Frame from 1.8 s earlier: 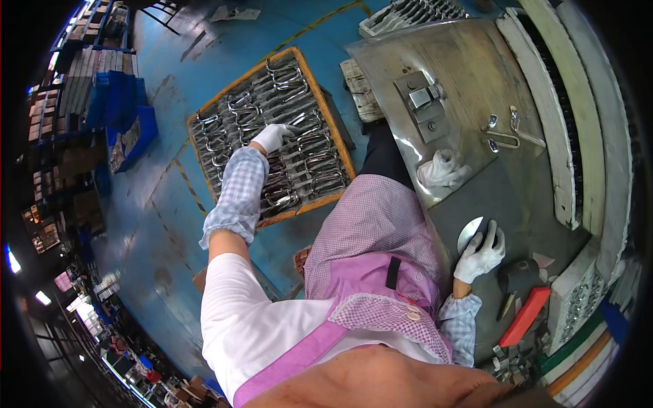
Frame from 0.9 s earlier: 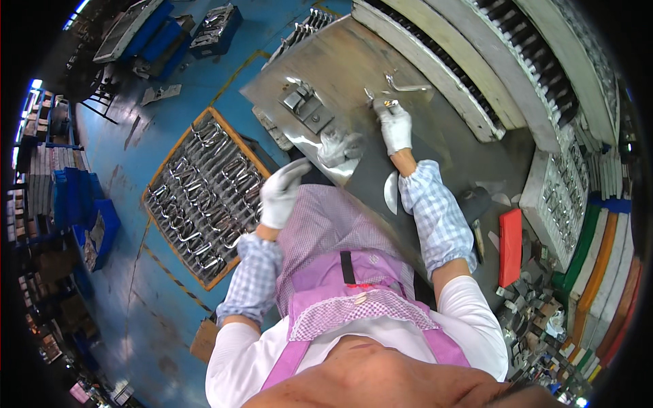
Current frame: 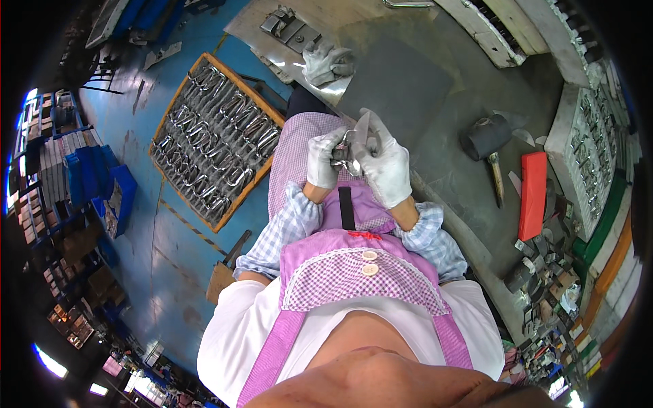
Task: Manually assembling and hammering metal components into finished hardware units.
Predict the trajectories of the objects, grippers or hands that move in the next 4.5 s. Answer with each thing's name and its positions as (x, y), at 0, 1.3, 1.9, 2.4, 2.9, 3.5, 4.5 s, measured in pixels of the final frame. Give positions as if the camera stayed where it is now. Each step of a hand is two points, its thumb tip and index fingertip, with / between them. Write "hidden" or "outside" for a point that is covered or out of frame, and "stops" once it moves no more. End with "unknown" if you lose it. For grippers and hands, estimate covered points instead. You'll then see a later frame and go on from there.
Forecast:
semicircular metal gauge plate: (361, 133) (383, 103) stops
bent chrome handle: (345, 155) (214, 98) hidden hidden hidden hidden hidden
left hand: (341, 136)/(350, 136) (212, 115)/(220, 107) (212, 77)/(188, 85) (217, 69)/(195, 89) (230, 73)/(224, 79) (203, 75)/(204, 80) (286, 53)/(311, 37)
right hand: (357, 146)/(365, 117) (410, 100)/(420, 87) (412, 105)/(421, 92) (417, 109)/(426, 97) (420, 111)/(429, 97) (417, 112)/(425, 98) (360, 61)/(346, 27)

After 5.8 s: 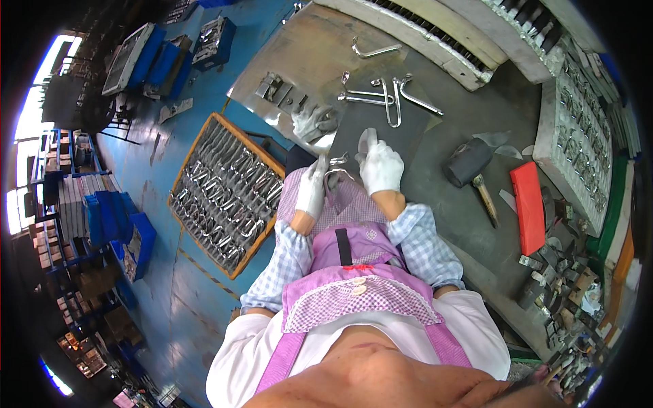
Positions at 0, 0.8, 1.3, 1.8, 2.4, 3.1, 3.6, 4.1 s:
semicircular metal gauge plate: (366, 143) (351, 180) (385, 163) (381, 171) (376, 179) (340, 191) (373, 157) (373, 157)
black rubber mallet: (472, 168) (472, 168) (466, 165) (413, 169) (462, 164) stops
bent chrome handle: (338, 170) (344, 198) (341, 170) (360, 172) (348, 190) (335, 208) (258, 184) (236, 153)
left hand: (332, 165)/(334, 157) (337, 177)/(343, 173) (341, 177)/(346, 174) (353, 186)/(342, 186) (340, 174)/(355, 183) (332, 192)/(339, 189) (252, 169)/(263, 175) (239, 155)/(235, 154)
right hand: (360, 153)/(371, 131) (349, 191)/(351, 160) (464, 182)/(471, 155) (421, 199)/(427, 185) (378, 178)/(387, 156) (337, 204)/(334, 174) (395, 153)/(401, 133) (397, 152)/(403, 136)

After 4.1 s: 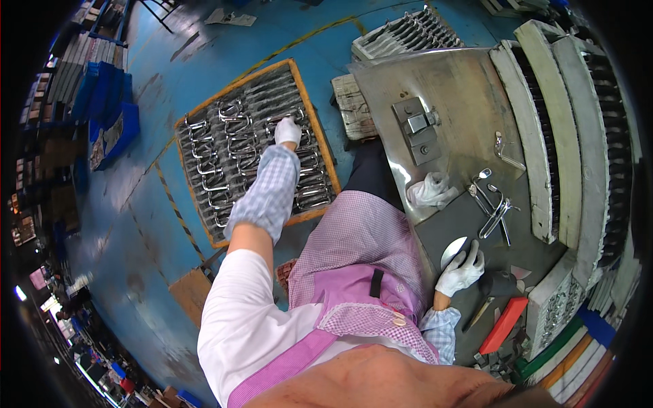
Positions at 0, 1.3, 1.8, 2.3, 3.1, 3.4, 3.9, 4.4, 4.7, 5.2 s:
semicircular metal gauge plate: (453, 251) (453, 251) (443, 268) (426, 265) (456, 254) (456, 254) (449, 250) (441, 246) (434, 264) (453, 248)
bent chrome handle: (495, 218) (485, 217) (419, 267) (416, 276) (282, 105) hidden hidden hidden hidden hidden
bent chrome handle: (505, 225) (505, 225) (505, 225) (505, 225) (505, 225) (505, 225) (454, 240) (412, 259) (411, 269) (371, 226)
left hand: (293, 124)/(288, 119) (481, 213)/(481, 207) (419, 249)/(424, 246) (415, 250)/(417, 253) (286, 107)/(278, 102) (288, 127)/(288, 121) (456, 240)/(458, 234) (421, 250)/(426, 248) (426, 259)/(429, 252) (378, 206)/(379, 219)
right hand: (464, 250)/(476, 240) (463, 257)/(478, 249) (445, 275)/(459, 255) (432, 274)/(448, 250) (473, 246)/(485, 237) (499, 236)/(512, 230) (466, 251)/(468, 247) (439, 260)/(455, 242) (430, 277)/(446, 253) (465, 253)/(478, 239)

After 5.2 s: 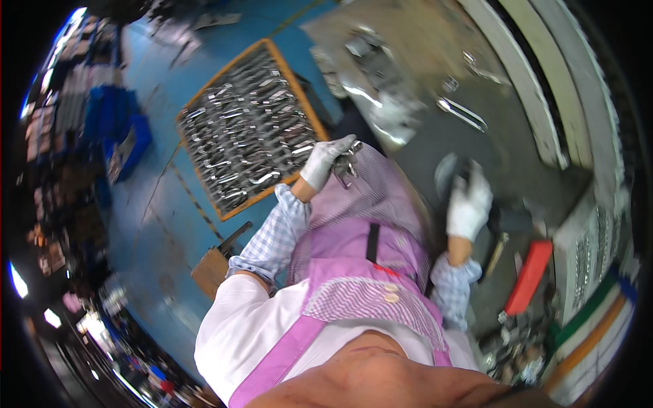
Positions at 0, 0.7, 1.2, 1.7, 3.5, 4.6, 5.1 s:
semicircular metal gauge plate: (445, 173) (445, 173) (445, 173) (438, 169) (440, 172) (404, 189) (444, 179)
black rubber mallet: (507, 224) (507, 224) (507, 224) (507, 224) (471, 220) (508, 215) (508, 215)
bent chrome handle: (346, 161) (264, 67) hidden hidden hidden hidden hidden
bent chrome handle: (461, 112) (457, 105) (445, 114) (409, 180) (422, 166) (389, 206) (309, 141)
left hand: (345, 138)/(354, 153) (261, 64)/(255, 68) (367, 132)/(372, 129) (398, 160)/(405, 171) (420, 167)/(420, 166) (396, 184)/(400, 183) (321, 133)/(315, 141)
right hand: (458, 180)/(470, 163) (454, 132)/(467, 117) (450, 139)/(452, 135) (429, 179)/(448, 163) (469, 229)/(480, 218) (403, 203)/(416, 171) (474, 177)/(486, 162)

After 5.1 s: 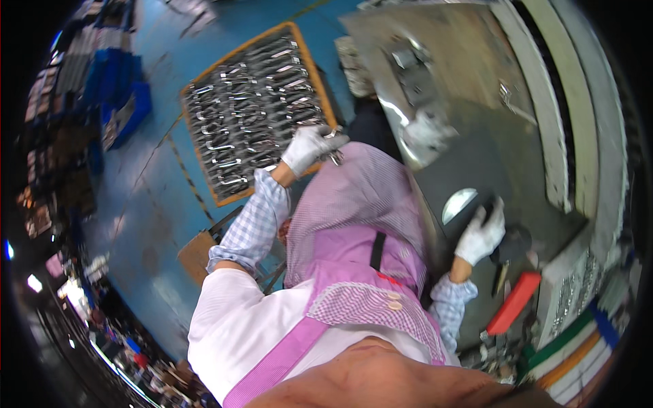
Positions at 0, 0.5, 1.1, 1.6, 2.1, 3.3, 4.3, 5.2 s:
semicircular metal gauge plate: (459, 204) (459, 204) (459, 204) (450, 203) (440, 203) (465, 214) (465, 214) (413, 206)
bent chrome handle: (513, 105) (513, 105) (507, 98) (454, 164) (404, 206) (427, 197) (442, 214) (397, 223)
bent chrome handle: (333, 145) (258, 62) hidden hidden hidden hidden hidden hidden
left hand: (345, 139)/(335, 143) (259, 68)/(261, 65) (268, 89)/(273, 82) (443, 170)/(444, 168) (409, 190)/(414, 195) (429, 203)/(425, 204) (436, 216)/(432, 210) (392, 193)/(397, 202)
right hand: (486, 209)/(501, 197) (481, 200)/(492, 192) (509, 111)/(518, 99) (457, 171)/(461, 168) (433, 210)/(460, 190) (496, 252)/(514, 241) (493, 251)/(508, 250) (420, 217)/(435, 191)

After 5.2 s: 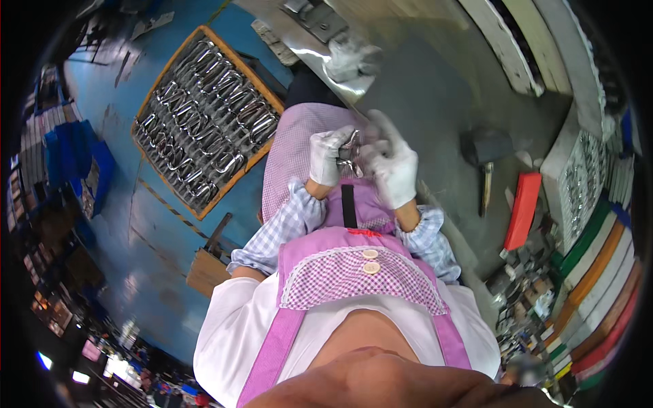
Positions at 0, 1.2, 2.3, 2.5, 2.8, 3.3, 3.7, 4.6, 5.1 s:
semicircular metal gauge plate: (369, 138) (421, 111) stops
bent chrome handle: (350, 155) (183, 39) (198, 40) (192, 53) stops
bunch of chrome handles: hidden hidden hidden hidden (235, 152) (235, 152) (236, 149) (237, 134) (249, 121)
left hand: (341, 131)/(352, 140) (189, 51)/(188, 48) (199, 60)/(209, 50) (177, 73)/(180, 65) (195, 135)/(193, 134) (221, 147)/(208, 151) (219, 141)/(216, 140) (208, 125)/(211, 127) (224, 120)/(225, 129)
right hand: (379, 146)/(384, 114) (438, 117)/(451, 105) (443, 120)/(457, 109) (435, 115)/(449, 104) (442, 112)/(456, 101) (292, 130)/(290, 117) (241, 155)/(239, 130) (228, 130)/(234, 126) (238, 110)/(244, 104)

